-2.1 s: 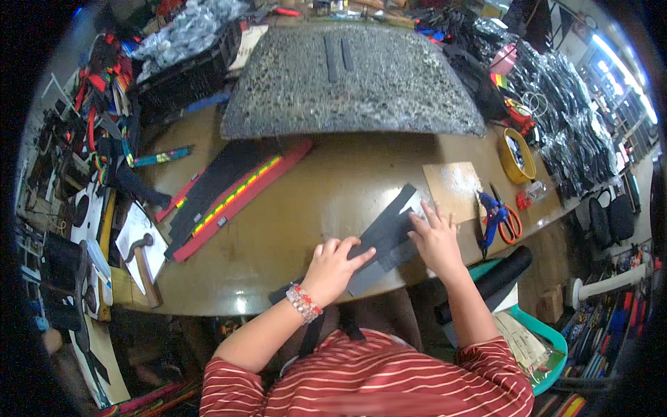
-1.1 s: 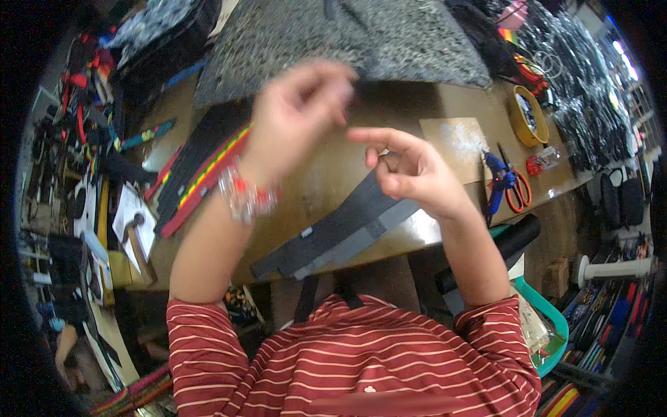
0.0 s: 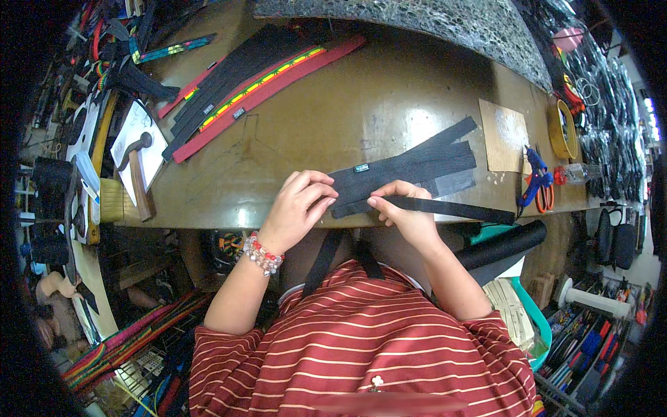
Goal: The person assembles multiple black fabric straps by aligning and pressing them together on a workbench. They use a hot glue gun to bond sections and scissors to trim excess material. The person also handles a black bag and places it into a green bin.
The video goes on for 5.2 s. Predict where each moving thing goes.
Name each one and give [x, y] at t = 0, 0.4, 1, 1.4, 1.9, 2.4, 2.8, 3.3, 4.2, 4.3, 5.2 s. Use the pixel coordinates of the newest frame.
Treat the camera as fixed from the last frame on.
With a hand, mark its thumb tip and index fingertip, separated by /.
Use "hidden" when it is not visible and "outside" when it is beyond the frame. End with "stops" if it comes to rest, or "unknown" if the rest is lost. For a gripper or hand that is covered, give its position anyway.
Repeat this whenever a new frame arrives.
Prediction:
long black webbing strip: [425, 205] [419, 206] [410, 192] [408, 189] [422, 187] [417, 187] [429, 182] [433, 177] hidden hidden hidden
short black webbing strip: outside outside outside outside outside outside outside outside outside outside [415, 182]
left hand: [329, 200]/[330, 195] [335, 206]/[329, 195] [336, 211]/[330, 196] [354, 198]/[347, 191] [374, 196]/[369, 190] [373, 198]/[369, 190] [424, 186]/[422, 178] [423, 187]/[421, 178] [401, 194]/[410, 185] [390, 197]/[397, 188] [381, 177]/[382, 171]
right hand: [370, 200]/[373, 199] [370, 201]/[373, 199] [398, 192]/[407, 190] [396, 193]/[406, 189] [439, 189]/[443, 186] [434, 184]/[441, 183] [459, 182]/[462, 180] [464, 176]/[468, 177] [454, 29]/[456, 27] outside [478, 199]/[467, 153]

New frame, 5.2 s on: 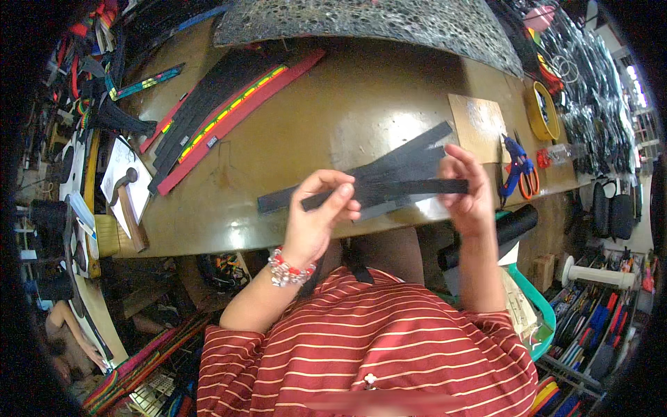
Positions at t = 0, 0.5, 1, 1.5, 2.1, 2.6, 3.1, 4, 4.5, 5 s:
short black webbing strip: [386, 189] [411, 200] [404, 202] [408, 216] [397, 202] [409, 197] [404, 201] [398, 198] [398, 198] hidden
left hand: [348, 190]/[350, 183] [342, 214]/[343, 205] [344, 213]/[343, 205] [351, 213]/[343, 206] [348, 215]/[341, 207] [394, 201]/[392, 197] unknown
right hand: [445, 201]/[431, 155] [385, 194]/[390, 195] [381, 197]/[387, 198] [409, 214]/[414, 210] [406, 199]/[412, 198] [428, 193]/[431, 191] [443, 188]/[446, 188] [410, 223]/[430, 180] [479, 361]/[453, 355] [433, 183]/[435, 161]

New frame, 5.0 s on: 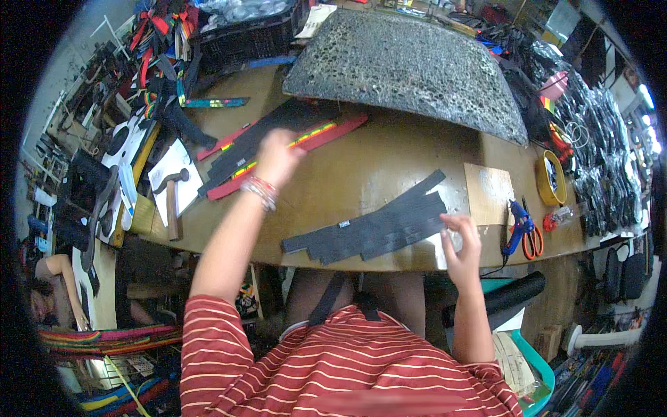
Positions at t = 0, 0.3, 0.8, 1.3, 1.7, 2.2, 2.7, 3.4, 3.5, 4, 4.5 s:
panel of joined black straps: [370, 231] [377, 233] [398, 241] [307, 222] [115, 242] [123, 308] hidden hidden hidden hidden hidden
panel of red, black and rasta straps: [250, 151] [282, 165] [291, 199] [319, 165] [144, 217] [120, 283] hidden hidden hidden hidden hidden
large grey pitted board: [406, 68] [406, 68] [406, 68] [406, 68] [406, 68] [406, 68] [406, 68] [430, 75] [460, 83] hidden hidden
left hand: [306, 158]/[293, 141] [274, 159]/[256, 136] [271, 191]/[272, 179] [297, 222]/[285, 205] [153, 274]/[138, 261] [128, 318]/[120, 323] [88, 269]/[85, 280] [284, 64]/[286, 84] [295, 67]/[303, 82] [617, 248]/[619, 233] unknown
right hand: [440, 234]/[443, 215] [412, 261]/[419, 233] [409, 264]/[416, 234] [314, 205]/[317, 179] [380, 190]/[377, 180] [380, 194]/[375, 184] [429, 175]/[431, 165] [539, 113]/[531, 129] [581, 143]/[570, 148] unknown

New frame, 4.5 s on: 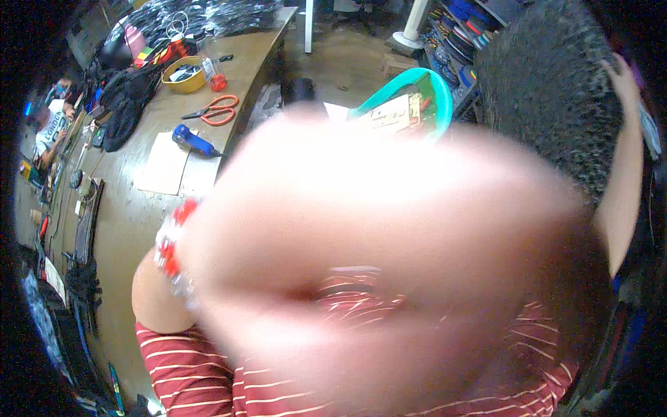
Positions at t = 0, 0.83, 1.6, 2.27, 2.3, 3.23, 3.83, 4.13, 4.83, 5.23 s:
large grey pitted board: [547, 99] [454, 199] [216, 325] hidden hidden hidden hidden hidden hidden hidden
bunch of assorted V-shaped straps: outside outside outside outside outside [64, 344] [171, 290] [165, 266] [156, 260] [129, 280]
orange-handled scissors: [212, 112] [212, 112] [212, 112] [212, 112] [212, 112] [212, 112] [212, 112] [216, 113] [164, 149] [140, 278]
pair of black V-shaped straps: hidden hidden hidden hidden hidden hidden [132, 320] [127, 291] [112, 279] [102, 288]
left hand: [445, 322]/[423, 336] outside outside/[392, 405] [113, 359]/[107, 359] [114, 376]/[108, 380] unknown
right hand: [592, 64]/[601, 56] [479, 188]/[483, 181] [498, 156]/[512, 153] [121, 224]/[117, 228] [124, 232]/[121, 236] [148, 266]/[141, 262] [172, 218]/[171, 218] [234, 105]/[232, 104] [157, 170]/[159, 174] [127, 249]/[163, 295]

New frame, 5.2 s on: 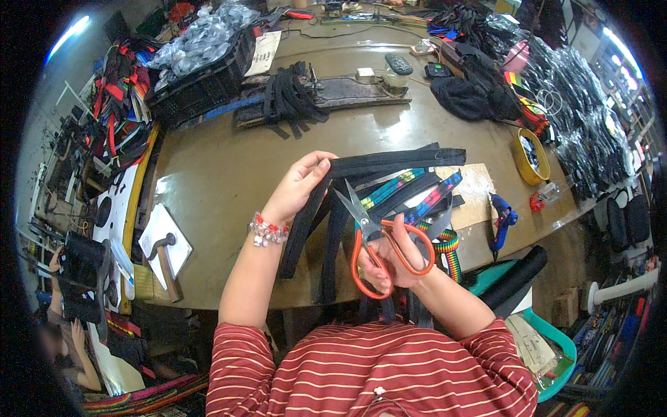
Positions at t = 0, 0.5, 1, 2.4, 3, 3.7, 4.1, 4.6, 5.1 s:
bunch of assorted V-shaped straps: [360, 208] [369, 212] [382, 207] [387, 247] [387, 247] [371, 225] [371, 213] [377, 213] [370, 213]
orange-handled scissors: [377, 235] [374, 235] [367, 241] [398, 234] [398, 234] [411, 226] [372, 249] [362, 248] [373, 256]
pair of black V-shaped straps: [331, 169] [335, 177] [311, 169] [341, 202] [420, 135] stops
pair of teal floral V-shaped straps with black backing: [343, 200] [339, 209] [336, 218] [339, 251] [339, 251] [324, 196] [316, 196] [322, 205] [309, 196]
left hand: [326, 163]/[338, 163] [344, 189]/[348, 189] [317, 175]/[323, 174] [340, 218]/[352, 226] [318, 211]/[311, 202] [318, 193]/[323, 185] [311, 187]/[318, 178] [334, 220]/[339, 217] [317, 211]/[320, 195]
right hand: [408, 214]/[372, 272] [394, 213]/[370, 262] [388, 218]/[361, 273] [374, 236]/[365, 185] [422, 151]/[422, 146] [395, 239]/[387, 224] [398, 221]/[376, 277] [382, 218]/[364, 265] [393, 228]/[375, 284]

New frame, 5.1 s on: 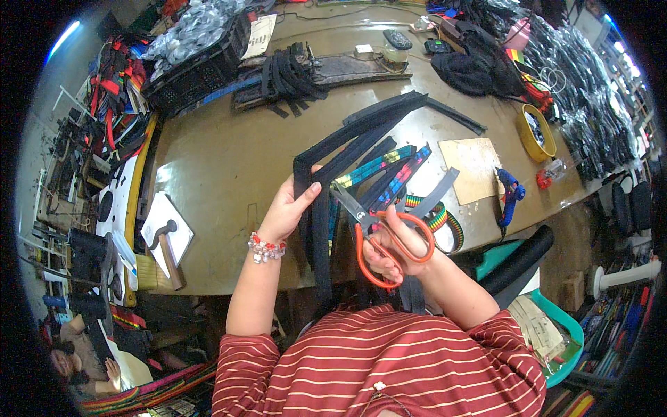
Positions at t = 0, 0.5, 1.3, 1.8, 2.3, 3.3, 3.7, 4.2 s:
bunch of assorted V-shaped straps: [373, 188] [372, 213] [372, 213] [372, 213] [372, 213] [371, 203] [368, 199] [379, 200]
orange-handled scissors: [377, 229] [410, 208] [420, 205] [420, 205] [420, 205] [425, 202] [428, 204] [497, 194]
pair of teal floral V-shaped straps with black backing: [308, 170] [282, 160] [393, 187] [401, 211] [371, 150] [412, 96] stops
left hand: [318, 187]/[321, 171] [290, 169]/[292, 154] [380, 196]/[389, 179] [354, 214]/[362, 177] [349, 178]/[333, 170] [322, 168]/[326, 168] stops
right hand: [397, 201]/[381, 261] [402, 218]/[419, 214] [389, 188]/[383, 186] [408, 247]/[401, 253] [414, 174]/[407, 141] [454, 207]/[459, 203] [418, 230]/[441, 220] [487, 189]/[504, 177]

